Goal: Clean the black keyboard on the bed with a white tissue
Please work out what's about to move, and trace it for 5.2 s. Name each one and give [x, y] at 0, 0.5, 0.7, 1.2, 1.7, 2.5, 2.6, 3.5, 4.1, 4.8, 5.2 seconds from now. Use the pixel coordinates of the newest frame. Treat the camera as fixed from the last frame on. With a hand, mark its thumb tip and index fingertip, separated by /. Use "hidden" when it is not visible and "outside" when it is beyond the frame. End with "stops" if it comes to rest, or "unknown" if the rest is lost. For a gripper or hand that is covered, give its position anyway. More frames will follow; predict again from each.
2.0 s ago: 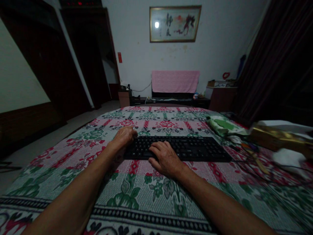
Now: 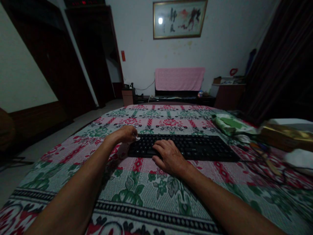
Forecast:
small white tissue: [137, 138] [138, 140] [144, 141] [141, 143] [143, 144] [140, 144] [139, 144] [139, 144] [139, 145] [142, 149] [144, 148]
left hand: [135, 139]/[137, 138] [133, 140]/[137, 140] [137, 140]/[142, 141] [136, 143]/[141, 143] [136, 144]/[142, 144] [134, 144]/[138, 144] [134, 144]/[138, 144] [134, 145]/[138, 142] [134, 146]/[138, 144] [137, 151]/[141, 151] [138, 150]/[142, 149]

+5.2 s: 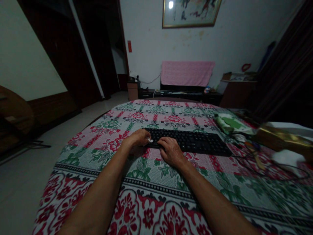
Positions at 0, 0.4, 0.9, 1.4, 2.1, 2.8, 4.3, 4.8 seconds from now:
right hand: [162, 148]/[157, 143] [162, 148]/[157, 143] [162, 148]/[157, 143] [162, 148]/[157, 143] [162, 146]/[159, 142] [167, 148]/[167, 139] [165, 147]/[161, 141] [165, 147]/[161, 141]

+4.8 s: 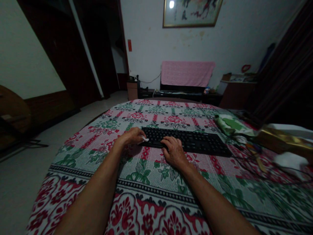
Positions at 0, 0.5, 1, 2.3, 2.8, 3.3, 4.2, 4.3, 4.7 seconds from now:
small white tissue: [146, 139] [142, 139] [144, 138] [143, 133] [145, 133] [148, 133] stops
left hand: [141, 140]/[145, 141] [138, 140]/[142, 140] [140, 139]/[143, 139] [143, 134]/[142, 133] [141, 134]/[144, 132] [144, 133]/[147, 131] [144, 133]/[148, 129] [143, 133]/[147, 131] [142, 131]/[146, 130]

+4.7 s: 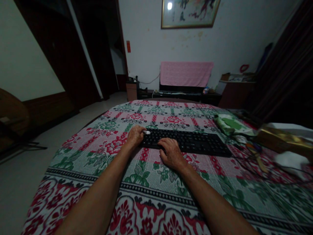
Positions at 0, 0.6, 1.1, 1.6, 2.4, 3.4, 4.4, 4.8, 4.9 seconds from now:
small white tissue: [147, 133] [145, 132] [144, 133] [143, 133] [141, 133] [144, 127] stops
left hand: [141, 132]/[145, 131] [139, 132]/[144, 131] [140, 133]/[144, 131] [138, 133]/[143, 131] [137, 132]/[141, 131] [143, 129]/[144, 126] [141, 126]/[142, 125] stops
right hand: [162, 150]/[158, 145] [162, 150]/[157, 145] [160, 150]/[155, 142] [156, 146]/[155, 141] stops

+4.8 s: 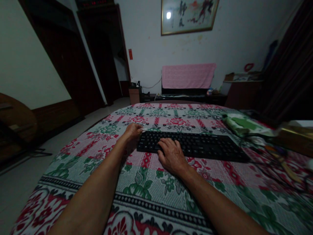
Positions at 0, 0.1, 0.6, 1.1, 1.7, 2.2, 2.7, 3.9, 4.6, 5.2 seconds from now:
small white tissue: [143, 131] [145, 130] [144, 132] [145, 133] [144, 135] [145, 136] [146, 135] [144, 139] [145, 141] [146, 142]
left hand: [142, 130]/[144, 131] [142, 130]/[145, 130] [142, 132]/[144, 133] [141, 134]/[143, 135] [141, 136]/[143, 136] [141, 137]/[144, 137] [141, 137]/[144, 136] [142, 141]/[143, 141] [141, 143]/[143, 144] [141, 143]/[144, 143]
right hand: [160, 151]/[158, 144] [160, 151]/[158, 144] [160, 151]/[157, 144] [160, 151]/[157, 144] [160, 151]/[157, 144] [160, 151]/[157, 144] [162, 153]/[160, 147] [168, 153]/[166, 150] stops

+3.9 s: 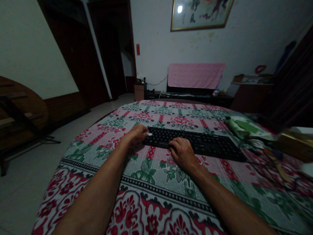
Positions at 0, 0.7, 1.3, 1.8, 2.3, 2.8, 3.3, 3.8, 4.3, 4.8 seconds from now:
small white tissue: [149, 134] [150, 136] [151, 136] [150, 138] [150, 139] [150, 140] [148, 136] [150, 134] [152, 133] [153, 130]
left hand: [147, 135]/[148, 136] [147, 137]/[148, 138] [146, 137]/[150, 137] [145, 138]/[150, 139] [144, 139]/[150, 140] [145, 140]/[151, 141] [143, 136]/[148, 137] [145, 133]/[150, 133] [147, 132]/[151, 131] [148, 131]/[153, 130]

